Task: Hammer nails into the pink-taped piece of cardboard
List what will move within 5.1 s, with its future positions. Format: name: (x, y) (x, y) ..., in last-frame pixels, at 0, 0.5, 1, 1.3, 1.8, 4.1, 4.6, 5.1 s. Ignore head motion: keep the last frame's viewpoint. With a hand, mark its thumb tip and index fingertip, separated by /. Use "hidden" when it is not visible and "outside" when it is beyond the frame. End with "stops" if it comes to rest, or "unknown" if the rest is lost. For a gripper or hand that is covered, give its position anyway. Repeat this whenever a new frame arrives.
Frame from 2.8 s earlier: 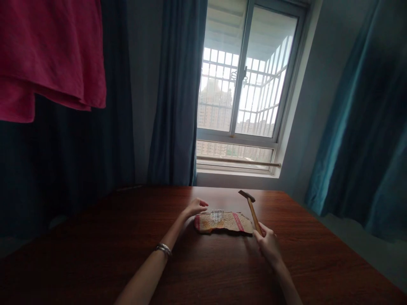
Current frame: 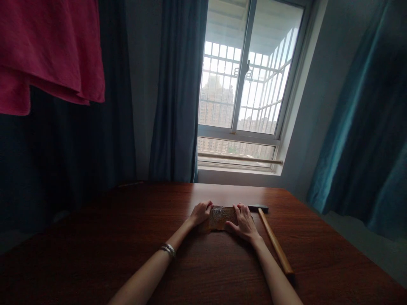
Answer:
pink-taped cardboard piece: (223, 218) (222, 219) (221, 219) (222, 218) (222, 219) (224, 227) (225, 233) (288, 227)
left hand: (212, 206)/(212, 208) (211, 206)/(212, 208) (214, 209)/(209, 214) (214, 209)/(209, 213) (212, 211)/(207, 215) (214, 216)/(213, 216) (215, 221)/(214, 221) unknown
right hand: (229, 222)/(233, 205) (229, 222)/(233, 206) (229, 220)/(230, 215) (224, 228)/(226, 218) (225, 223)/(220, 221) (229, 214)/(226, 214) (226, 227)/(225, 225) (288, 220)/(286, 220)

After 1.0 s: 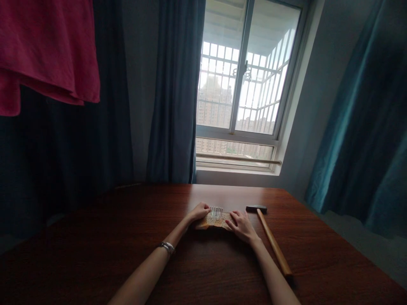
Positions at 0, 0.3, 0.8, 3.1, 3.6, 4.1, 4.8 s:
pink-taped cardboard piece: (220, 220) (220, 219) (220, 220) (223, 228) (223, 235) (287, 227) (310, 241)
left hand: (212, 211)/(208, 215) (212, 210)/(208, 214) (210, 212)/(206, 216) (212, 217)/(211, 217) (213, 222)/(212, 222) unknown
right hand: (228, 221)/(229, 216) (223, 230)/(225, 220) (224, 225)/(219, 222) (227, 215)/(225, 215) (225, 229)/(223, 226) (286, 220)/(285, 220) (316, 236)/(315, 240)

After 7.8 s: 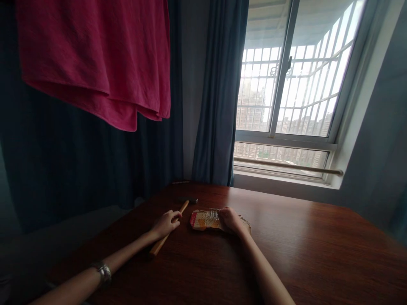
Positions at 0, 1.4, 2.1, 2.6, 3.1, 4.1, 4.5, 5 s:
left hand: (177, 222)/(180, 218) (210, 214)/(210, 214) (208, 209)/(206, 211) (205, 241)/(201, 235) (211, 214)/(210, 213) (208, 237)/(205, 236) (211, 225)/(208, 225) (213, 212)/(214, 214)

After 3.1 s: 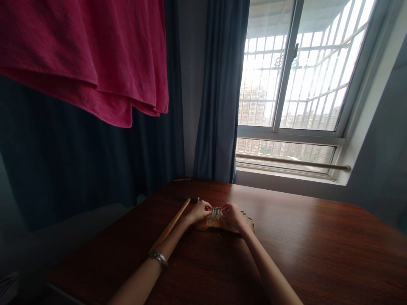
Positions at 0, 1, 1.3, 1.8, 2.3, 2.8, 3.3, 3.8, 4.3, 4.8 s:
left hand: (213, 212)/(213, 211) (211, 236)/(207, 235) (214, 224)/(210, 224) (216, 211)/(217, 212) (214, 214)/(212, 214) (207, 236)/(203, 234) (218, 212)/(219, 211) (217, 209)/(217, 210) (215, 202)/(214, 204) (199, 243)/(192, 241)
right hand: (224, 210)/(222, 212) (219, 237)/(223, 235) (218, 224)/(224, 228) (223, 212)/(220, 214) (221, 210)/(222, 213) (218, 239)/(222, 237) (222, 213)/(217, 211) (222, 211)/(219, 214) (221, 205)/(219, 207) (215, 243)/(219, 242)

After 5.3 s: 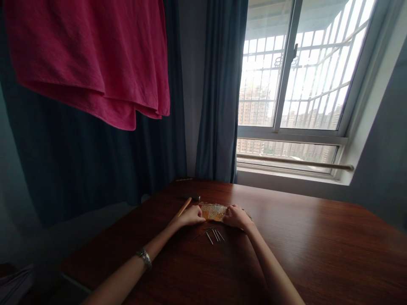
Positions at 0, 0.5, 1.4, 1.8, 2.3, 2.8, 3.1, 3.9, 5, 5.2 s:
pink-taped cardboard piece: (221, 213) (222, 215) (221, 215) (224, 215) (259, 228) (290, 249) (289, 248) (283, 243) stops
left hand: (205, 220)/(199, 223) (211, 203)/(217, 199) (223, 207)/(222, 206) (222, 207)/(225, 205) (255, 217)/(255, 215) (284, 235)/(281, 234) (283, 235)/(276, 233) (269, 228)/(270, 228) (222, 218)/(222, 218) unknown
right hand: (225, 217)/(228, 211) (226, 221)/(227, 206) (225, 220)/(228, 207) (228, 219)/(230, 204) (263, 218)/(263, 217) (293, 237)/(290, 235) (292, 237)/(289, 236) (287, 233)/(284, 230) (295, 224)/(292, 224) (300, 233)/(298, 228)

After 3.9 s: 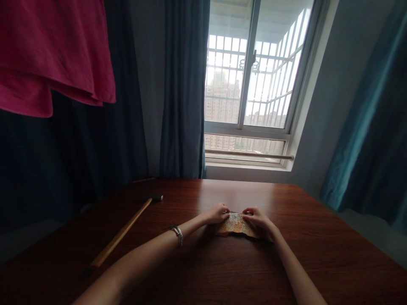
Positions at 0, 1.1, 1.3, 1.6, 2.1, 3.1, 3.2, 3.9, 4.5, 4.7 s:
left hand: (229, 216)/(230, 215) (184, 214)/(184, 215) unknown
right hand: (243, 217)/(242, 215) (248, 208)/(247, 208) (253, 214)/(252, 210) (253, 217)/(252, 212) (249, 228)/(250, 213) (245, 228)/(247, 212) stops

